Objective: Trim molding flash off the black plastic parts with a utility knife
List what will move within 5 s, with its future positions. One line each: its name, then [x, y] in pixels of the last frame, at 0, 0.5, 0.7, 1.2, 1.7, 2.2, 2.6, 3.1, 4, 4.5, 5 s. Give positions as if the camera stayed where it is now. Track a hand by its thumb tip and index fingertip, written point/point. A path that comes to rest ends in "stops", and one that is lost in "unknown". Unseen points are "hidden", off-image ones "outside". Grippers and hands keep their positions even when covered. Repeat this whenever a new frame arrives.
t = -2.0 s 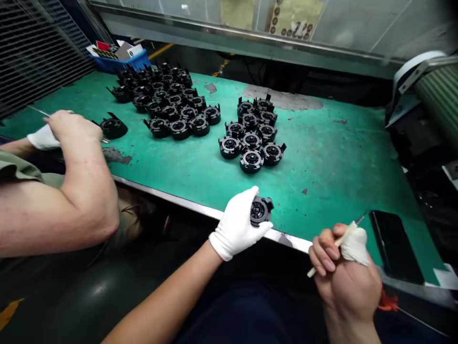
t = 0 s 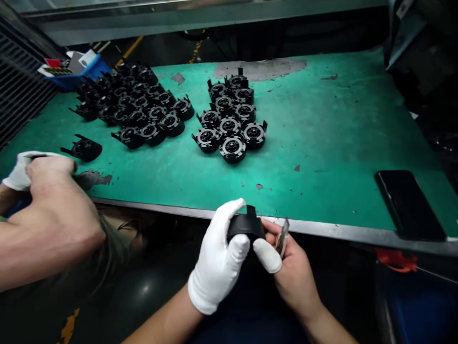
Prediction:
utility knife with a cream handle: [281, 241] [268, 231] [265, 230] [263, 227] [275, 241] [269, 237] [264, 233] [261, 228] [261, 230] [260, 228] [258, 227]
round black plastic part with tabs: [245, 228] [264, 214] [260, 210] [257, 208] [267, 218] [274, 249] [256, 224] [253, 213] [254, 215] [253, 216] [244, 224]
left hand: [245, 232]/[242, 203] [251, 219]/[249, 212] [251, 220]/[248, 211] [252, 222]/[250, 212] [249, 218]/[247, 212] [269, 294]/[248, 212] [252, 230]/[249, 210] [252, 230]/[256, 214] [252, 230]/[258, 219] [253, 230]/[259, 223] [249, 235]/[253, 234]
right hand: [256, 242]/[258, 220] [272, 236]/[261, 244] [269, 232]/[264, 249] [265, 227]/[264, 247] [260, 243]/[262, 233] [259, 238]/[244, 229] [270, 239]/[255, 237] [264, 230]/[249, 227] [264, 229]/[257, 245] stops

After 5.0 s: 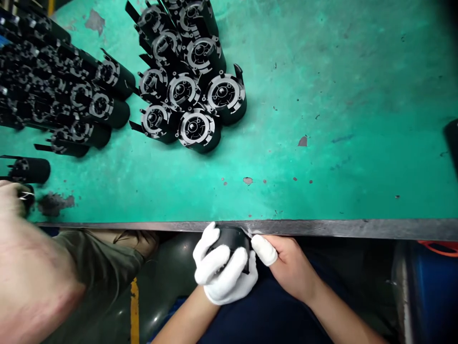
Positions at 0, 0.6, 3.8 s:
round black plastic part with tabs: [230, 249] [232, 249] [161, 153]
right hand: [255, 243]/[251, 259] [256, 241]/[260, 263] unknown

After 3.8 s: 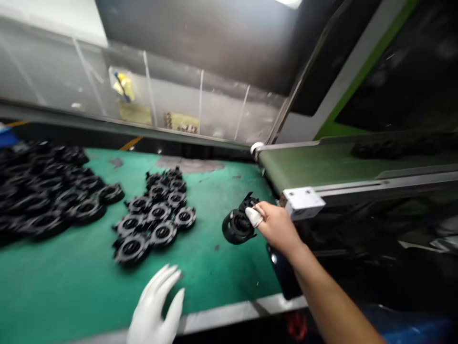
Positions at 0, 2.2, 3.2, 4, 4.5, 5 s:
utility knife with a cream handle: [259, 212] [299, 311] hidden hidden [235, 311] [259, 266]
round black plastic part with tabs: [237, 227] [222, 267] [92, 275] [14, 255] stops
round black plastic part with tabs: [249, 205] [235, 256] [235, 256] [220, 278] [208, 296] [209, 306]
right hand: [253, 208]/[257, 214] [295, 314]/[285, 304] unknown

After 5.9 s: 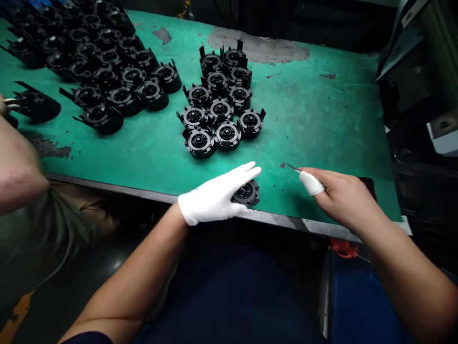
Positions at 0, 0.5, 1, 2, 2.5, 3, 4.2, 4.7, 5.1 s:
utility knife with a cream handle: [303, 175] [261, 179] [293, 164] [264, 191] [285, 188] [363, 208] [270, 204] [264, 200] [268, 199]
round black plastic part with tabs: [245, 191] [234, 181] [240, 187] [245, 189] [246, 188] [247, 189] [245, 193] stops
left hand: [244, 207]/[255, 171] [252, 196]/[228, 155] [246, 208]/[244, 162] [266, 205]/[246, 166] [267, 206]/[246, 166] [267, 206]/[246, 167] [263, 210]/[240, 168] stops
right hand: [308, 182]/[300, 173] [269, 184]/[257, 176] [303, 174]/[288, 166] [282, 198]/[262, 188] [289, 198]/[284, 189] [350, 211]/[353, 212] [278, 211]/[266, 200] [278, 207]/[266, 195] [279, 206]/[270, 195]

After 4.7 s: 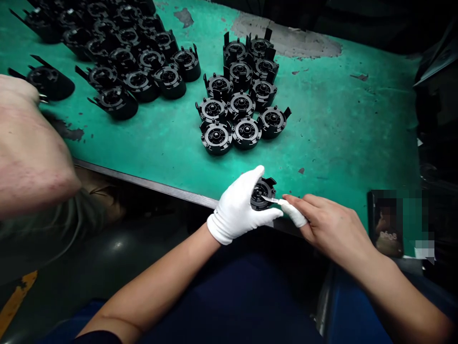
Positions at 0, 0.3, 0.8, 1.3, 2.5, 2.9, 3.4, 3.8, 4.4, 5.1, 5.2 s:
utility knife with a cream handle: [282, 203] [288, 202] [287, 188] [287, 189] [289, 177] [291, 193] [287, 207] [284, 185] [285, 204] [279, 199] [278, 197]
left hand: [283, 216]/[264, 169] [281, 212]/[264, 169] [282, 214]/[264, 169] [283, 215]/[265, 170] [279, 237]/[252, 192] [285, 212]/[266, 168] [287, 214]/[267, 174] [272, 226]/[253, 191] [272, 214]/[261, 171] [276, 210]/[254, 176] [276, 210]/[254, 178]
right hand: [297, 212]/[284, 197] [300, 211]/[289, 198] [301, 195]/[288, 188] [303, 194]/[288, 188] [289, 191]/[282, 183] [305, 203]/[288, 189] [298, 218]/[284, 203] [282, 190]/[275, 182] [295, 216]/[280, 198] [283, 204]/[276, 194] [283, 203]/[277, 192]

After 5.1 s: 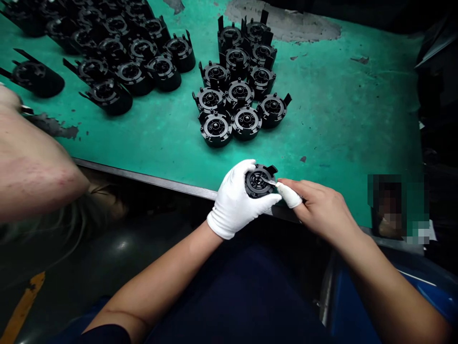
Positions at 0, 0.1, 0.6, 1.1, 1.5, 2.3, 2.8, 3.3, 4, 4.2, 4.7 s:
utility knife with a cream handle: [281, 187] [280, 186] [280, 179] [287, 198] [282, 191] [281, 185] [283, 193] [277, 195] [284, 193] [295, 178] [303, 179]
left hand: [278, 198]/[255, 165] [278, 198]/[255, 167] [280, 196]/[258, 169] [285, 200]/[258, 171] [283, 199]/[257, 171] [285, 203]/[257, 169] [285, 203]/[257, 170] [285, 202]/[257, 165] [286, 204]/[260, 169] [285, 204]/[265, 170] [279, 195]/[263, 166]
right hand: [285, 192]/[278, 183] [285, 191]/[278, 181] [285, 184]/[279, 176] [296, 207]/[285, 196] [289, 199]/[278, 188] [290, 193]/[282, 184] [290, 202]/[283, 204] [283, 205]/[278, 209] [298, 201]/[288, 201] [300, 189]/[293, 185] [307, 191]/[297, 181]

